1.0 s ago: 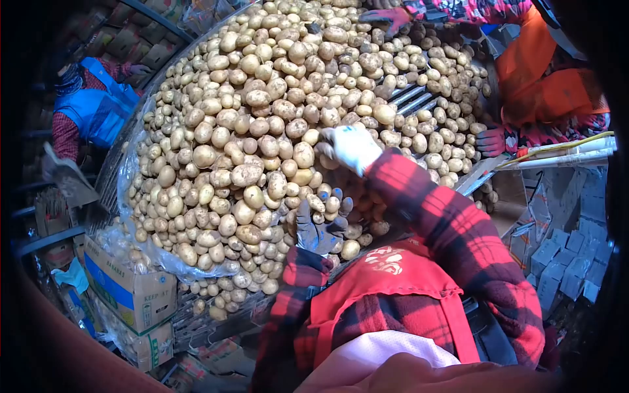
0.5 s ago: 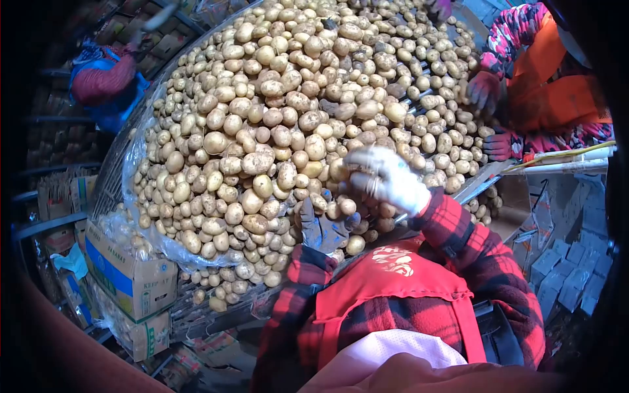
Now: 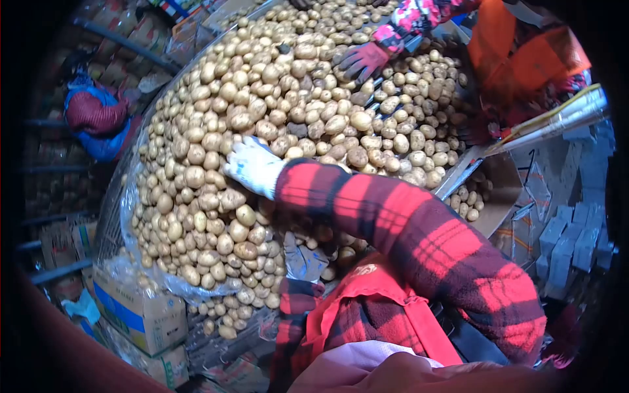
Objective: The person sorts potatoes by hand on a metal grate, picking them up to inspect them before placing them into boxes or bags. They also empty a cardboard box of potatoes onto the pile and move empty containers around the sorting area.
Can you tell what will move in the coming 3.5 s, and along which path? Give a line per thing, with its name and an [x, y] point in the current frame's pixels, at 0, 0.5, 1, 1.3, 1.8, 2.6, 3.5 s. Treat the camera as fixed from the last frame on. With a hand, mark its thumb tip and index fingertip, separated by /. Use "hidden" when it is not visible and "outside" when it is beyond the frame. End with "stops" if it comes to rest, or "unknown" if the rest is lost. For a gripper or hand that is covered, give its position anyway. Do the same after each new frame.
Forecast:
handful of small potatoes: [321, 224] [334, 224] [330, 224] [335, 217] [330, 218] [329, 213] [360, 186]
small yellow potato: hidden hidden hidden hidden [339, 82] [364, 91] hidden
left hand: [286, 237]/[306, 228] [296, 219]/[321, 211] [295, 218]/[320, 210] [301, 212]/[326, 202] [305, 212]/[326, 202] [305, 197]/[326, 192] [377, 204]/[366, 184]
right hand: [239, 175]/[234, 169] [404, 152]/[397, 149] [362, 121]/[353, 113] [363, 85]/[353, 79] [340, 81]/[336, 80] [367, 89]/[355, 87] [367, 187]/[357, 170]

